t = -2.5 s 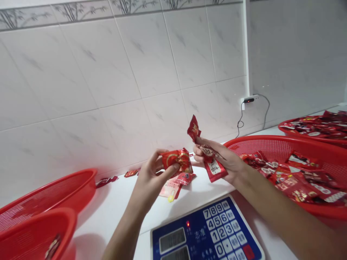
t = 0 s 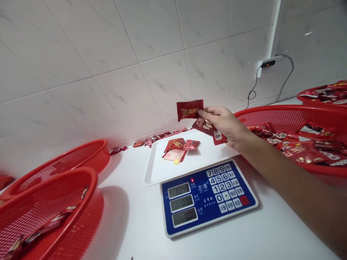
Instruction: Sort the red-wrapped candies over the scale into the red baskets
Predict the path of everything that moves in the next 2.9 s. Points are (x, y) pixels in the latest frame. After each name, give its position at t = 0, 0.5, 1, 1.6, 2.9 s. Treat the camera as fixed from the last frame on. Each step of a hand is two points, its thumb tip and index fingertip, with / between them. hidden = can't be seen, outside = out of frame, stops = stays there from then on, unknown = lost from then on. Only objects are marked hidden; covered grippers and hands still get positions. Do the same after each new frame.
dark red candy packet with gold lettering: (190, 110) (183, 122) (177, 143) hidden (179, 163)
maroon candy packet with cream emblem: (204, 126) (199, 136) (200, 138) (205, 120) (219, 105)
red candy packet with white label: (219, 136) (218, 141) (219, 142) (208, 142) (177, 135)
right hand: (196, 108)/(195, 110) (190, 120)/(187, 124) (191, 124)/(191, 126) (196, 119)/(196, 114) (210, 111)/(213, 105)

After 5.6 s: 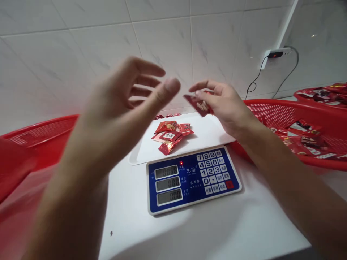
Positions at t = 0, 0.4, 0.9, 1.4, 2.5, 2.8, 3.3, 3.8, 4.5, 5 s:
maroon candy packet with cream emblem: (199, 105) (197, 119) (187, 122) (212, 102) (205, 132) (206, 136) (207, 122) (209, 120) (215, 115) (224, 111)
red candy packet with white label: (168, 136) (168, 136) (168, 136) (168, 136) (177, 122) (179, 125) (178, 110) (187, 141) stops
left hand: (180, 83)/(170, 77) (199, 112)/(189, 126) (195, 110)/(191, 113) (193, 121)/(187, 120) (176, 111)/(165, 115) (178, 115)/(166, 117) (177, 108)/(164, 109) (176, 129)/(172, 123) (182, 140)/(173, 110) (196, 144)/(193, 130)
right hand: (194, 92)/(191, 92) (183, 106)/(182, 108) (174, 92)/(181, 113) (202, 77)/(200, 82) (180, 124)/(184, 127) (179, 126)/(187, 130) (183, 107)/(189, 117) (187, 106)/(191, 115) (189, 100)/(193, 110) (199, 95)/(202, 103)

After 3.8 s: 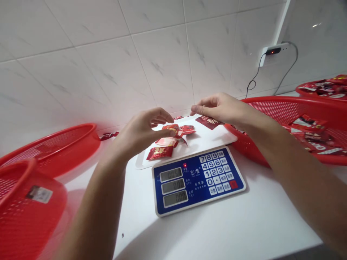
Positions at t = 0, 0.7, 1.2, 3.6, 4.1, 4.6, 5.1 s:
maroon candy packet with cream emblem: (209, 121) (213, 117) (221, 113) (200, 128) (203, 135) (198, 135) (192, 132)
pink and yellow candy packet: (167, 142) hidden hidden (172, 136) hidden hidden hidden
left hand: (178, 132)/(174, 126) (183, 142)/(174, 114) (198, 145)/(195, 132) (182, 142)/(178, 137) unknown
right hand: (186, 110)/(191, 117) (188, 104)/(192, 113) (197, 99)/(200, 106) (192, 114)/(193, 123) (197, 122)/(196, 126) (209, 134)/(202, 136) (198, 126)/(196, 134)

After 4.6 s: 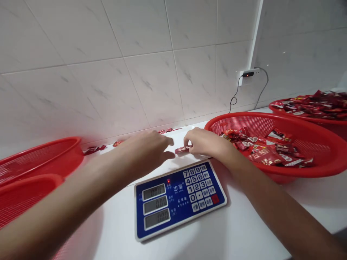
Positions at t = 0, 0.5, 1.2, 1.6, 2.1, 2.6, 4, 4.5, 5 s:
maroon candy packet with cream emblem: (183, 150) (175, 148) (164, 140) (162, 149) (154, 152) stops
small orange-red candy: hidden hidden hidden (185, 131) (181, 135) (154, 136) (169, 148) stops
left hand: (170, 153)/(166, 149) (174, 145)/(171, 153) (168, 141)/(170, 137) (155, 152)/(168, 154) (151, 144)/(162, 136) (165, 138)/(159, 137) (163, 143)/(160, 141) (163, 136)/(161, 138) (167, 139)/(165, 142)
right hand: (193, 149)/(186, 151) (181, 142)/(180, 150) (165, 136)/(166, 141) (179, 131)/(167, 117) (173, 135)/(166, 119) (155, 137)/(149, 140) (195, 137)/(185, 132) (264, 162)/(241, 144) (235, 126)/(236, 125)

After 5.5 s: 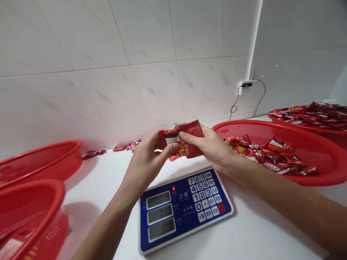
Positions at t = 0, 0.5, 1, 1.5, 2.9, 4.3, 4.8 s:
red snack packet with yellow print: (175, 143) (171, 150) (164, 145) (168, 137) (168, 150) (173, 147) (173, 147)
maroon packet with pale edges: hidden (180, 127) (189, 124) (196, 158) (194, 156) (169, 137) (170, 143)
red packet with gold characters and hexagons: (191, 135) (197, 125) (202, 120) (191, 139) (192, 135) (193, 145) (194, 146)
left hand: (182, 143)/(177, 140) (168, 146)/(162, 149) (164, 141)/(158, 141) (172, 150)/(169, 142) (163, 142)/(160, 146) (163, 134)/(162, 137) (174, 148)/(168, 146)
right hand: (175, 134)/(175, 128) (186, 118)/(186, 118) (190, 110)/(193, 116) (175, 145)/(177, 144) (181, 138)/(181, 138) (175, 126)/(175, 136) (173, 146)/(178, 146)

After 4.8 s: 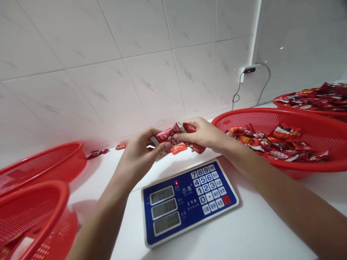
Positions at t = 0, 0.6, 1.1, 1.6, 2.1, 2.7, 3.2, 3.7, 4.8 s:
maroon packet with pale edges: (168, 136) (166, 160) (167, 156) stops
red packet with gold characters and hexagons: (194, 138) (186, 126) (174, 130) (170, 129) (172, 131) (168, 131) (172, 137) (174, 137) (165, 137)
left hand: (173, 141)/(167, 140) (167, 159)/(162, 167) (175, 142)/(176, 139) (174, 139)/(178, 128) (175, 140)/(179, 131) (176, 139)/(176, 147) (159, 130)/(158, 143) (173, 134)/(169, 142) (166, 136)/(167, 136)
right hand: (172, 139)/(177, 139) (180, 123)/(174, 122) (170, 124)/(163, 123) (171, 107)/(164, 124) (170, 119)/(176, 124) (169, 119)/(170, 119) (168, 124)/(175, 138) (174, 126)/(184, 136) (174, 131)/(181, 138)

